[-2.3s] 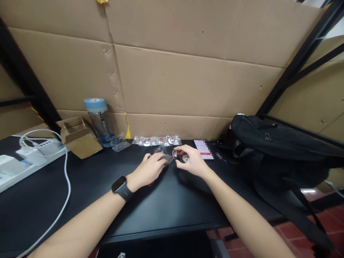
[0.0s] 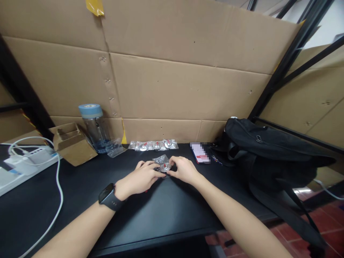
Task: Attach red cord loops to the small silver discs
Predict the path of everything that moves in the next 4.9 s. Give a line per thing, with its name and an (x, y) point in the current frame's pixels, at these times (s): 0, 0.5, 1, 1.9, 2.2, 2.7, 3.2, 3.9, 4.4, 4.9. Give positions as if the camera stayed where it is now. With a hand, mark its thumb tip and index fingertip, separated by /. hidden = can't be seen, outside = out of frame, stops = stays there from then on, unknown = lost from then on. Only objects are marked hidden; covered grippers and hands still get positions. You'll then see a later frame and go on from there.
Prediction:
small silver disc: (167, 167) (168, 166) (171, 163) (167, 164) (164, 164) (165, 162) (166, 165) (163, 164) (152, 158) (148, 155)
small silver disc: (168, 167) (168, 166) (172, 163) (167, 164) (165, 164) (165, 162) (166, 165) (164, 164) (152, 158) (148, 155)
small clear plastic bag: (162, 163) (164, 164) (169, 166) (164, 169) (164, 170) (164, 160) (166, 165) (163, 164) (151, 158) (148, 155)
left hand: (157, 177)/(166, 178) (157, 180)/(170, 177) (158, 182)/(171, 178) (159, 177)/(162, 170) (158, 171)/(160, 167) (158, 164)/(157, 166) (160, 162)/(157, 168) (157, 173)/(164, 164) (147, 157)/(149, 157) (141, 167)/(144, 163)
right hand: (169, 173)/(170, 166) (170, 170)/(172, 164) (171, 168)/(172, 161) (173, 162)/(170, 161) (169, 170)/(167, 167) (172, 163)/(172, 164) (173, 162)/(174, 168) (169, 166)/(165, 167) (172, 164)/(169, 154) (183, 165)/(179, 158)

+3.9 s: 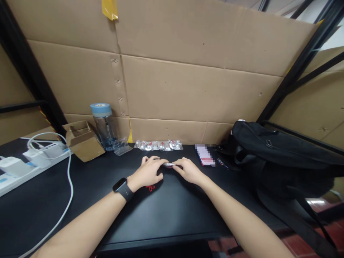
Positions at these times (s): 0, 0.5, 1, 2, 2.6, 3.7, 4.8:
small silver disc: (168, 165) (157, 158) (154, 154) hidden hidden hidden hidden
small silver disc: (169, 165) (157, 158) (154, 154) hidden hidden hidden hidden
small clear plastic bag: (168, 165) (157, 158) (154, 154) stops
small silver disc: hidden (183, 163) (187, 163) (180, 172) (178, 172) (170, 162) (169, 163)
red cord loop: (151, 187) (151, 187) (151, 187) (162, 170) (163, 170) (168, 163) (170, 164)
left hand: (162, 173)/(169, 164) (153, 156)/(154, 157) (146, 166)/(149, 163) (162, 171)/(160, 170) (165, 170)/(164, 170) (168, 163)/(168, 166) (166, 160)/(168, 162)
right hand: (174, 167)/(170, 167) (178, 165)/(174, 155) (188, 166)/(184, 160) (184, 179)/(177, 164) (182, 179)/(175, 167) (170, 171)/(172, 161) (174, 164)/(173, 165)

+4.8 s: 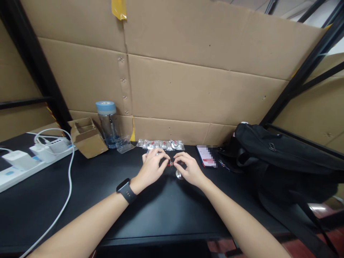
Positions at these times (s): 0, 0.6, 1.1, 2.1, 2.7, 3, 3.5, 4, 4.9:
small silver disc: (171, 163) (171, 172) (173, 169) (186, 160) (186, 160) hidden hidden hidden hidden
small silver disc: (179, 174) (179, 174) (179, 174) (180, 174) (181, 176) (176, 168) (173, 162) (172, 161) (171, 171)
red cord loop: (172, 163) (173, 171) (177, 168) (188, 158) (188, 158) hidden hidden hidden hidden
red cord loop: (154, 180) (154, 180) (154, 180) (158, 180) (165, 167) (169, 162) (172, 161) (173, 159) (174, 169)
small clear plastic bag: (125, 148) (125, 148) (122, 141) (169, 154) stops
left hand: (168, 160)/(170, 161) (164, 162)/(165, 161) (133, 150)/(129, 153) (157, 181)/(155, 181) (166, 167)/(162, 168) (168, 163)/(168, 163) (172, 162)/(172, 164) (168, 160)/(169, 162) (173, 172)/(174, 168)
right hand: (176, 164)/(175, 165) (176, 167)/(175, 170) (179, 165)/(179, 167) (183, 180)/(178, 173) (187, 181)/(178, 177) (181, 173)/(175, 165) (173, 171)/(174, 160) (173, 169)/(176, 161) (177, 169)/(177, 171)

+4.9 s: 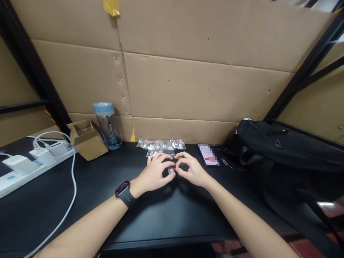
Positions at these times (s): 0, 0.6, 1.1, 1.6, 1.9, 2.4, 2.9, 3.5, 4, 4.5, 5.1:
small silver disc: hidden (187, 160) (188, 161) (180, 155) (175, 158) (174, 163) (184, 155) (189, 169) (182, 169) (178, 166) (176, 163)
small silver disc: (171, 171) (175, 179) (172, 176) (170, 160) (172, 158) (172, 163) (183, 155) (187, 170) (182, 170) (177, 166) (176, 164)
red cord loop: hidden hidden hidden (183, 155) (177, 159) (178, 162) (189, 156) (189, 166) hidden hidden hidden
red cord loop: (174, 170) (174, 176) (170, 174) (168, 164) (166, 158) (173, 157) (179, 156) hidden hidden hidden hidden
small clear plastic bag: (168, 153) (168, 153) (168, 153) (168, 153) (169, 154) (169, 154) (169, 155) (173, 161) (173, 163) (173, 163) (175, 167)
left hand: (173, 172)/(175, 168) (175, 178)/(179, 177) (170, 170)/(171, 173) (168, 159)/(168, 162) (170, 159)/(170, 161) (170, 162)/(170, 163) (168, 169)/(170, 156) (176, 185)/(182, 175) (175, 185)/(182, 177) (175, 186)/(182, 177) (164, 171)/(177, 162)
right hand: (178, 170)/(178, 171) (190, 162)/(183, 155) (192, 160)/(190, 162) (183, 155)/(182, 157) (176, 161)/(176, 162) (176, 164)/(172, 157) (183, 161)/(182, 150) (189, 176)/(184, 166) (183, 176)/(183, 168) (179, 169)/(182, 165) (184, 163)/(180, 161)

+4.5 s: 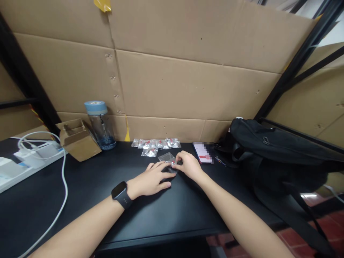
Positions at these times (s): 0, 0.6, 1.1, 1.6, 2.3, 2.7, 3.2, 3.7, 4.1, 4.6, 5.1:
small silver disc: (173, 164) (171, 162) (169, 161) (167, 162) (168, 163) (167, 166) (166, 155) stops
small silver disc: (172, 165) (171, 163) (169, 161) (167, 162) (168, 164) (167, 166) (166, 155) stops
small clear plastic bag: (168, 161) (170, 165) (169, 158) (167, 162) (168, 164) (167, 166) (166, 155) (165, 152) stops
left hand: (170, 184)/(177, 175) (159, 169)/(171, 161) (162, 163)/(161, 165) (159, 166)/(164, 160) (162, 164)/(163, 161) (161, 167)/(163, 165) (157, 160)/(159, 160) (149, 162)/(152, 157) (152, 163)/(154, 157) (143, 186)/(147, 173) (139, 197)/(144, 180)
right hand: (174, 167)/(177, 163) (179, 161)/(175, 159) (175, 163)/(176, 164) (174, 163)/(173, 157) (173, 160)/(171, 160) (171, 168)/(170, 164) (169, 166)/(165, 160) (169, 163)/(165, 155) (167, 163)/(165, 155) (178, 193)/(179, 175) (180, 194)/(180, 178)

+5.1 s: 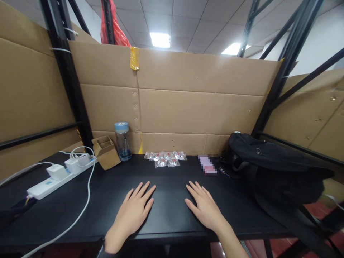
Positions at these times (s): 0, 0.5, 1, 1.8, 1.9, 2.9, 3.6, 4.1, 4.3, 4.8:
small silver disc: (173, 163) (173, 163) (173, 163) (174, 167) (174, 169) (176, 178) stops
small silver disc: (173, 163) (173, 163) (173, 163) (174, 167) (174, 169) (176, 178) stops
small clear plastic bag: (174, 163) (174, 163) (174, 163) (173, 166) (174, 169) (178, 168) (173, 165) (154, 158) (142, 164) (138, 158)
right hand: (187, 199)/(186, 186) (185, 203)/(185, 185) (177, 179)/(173, 173) (178, 166)/(176, 167) (178, 166)/(176, 166) (183, 156)/(182, 158) (180, 158)/(180, 157) (177, 167)/(175, 161) (175, 169)/(172, 166) (163, 165)/(161, 163)

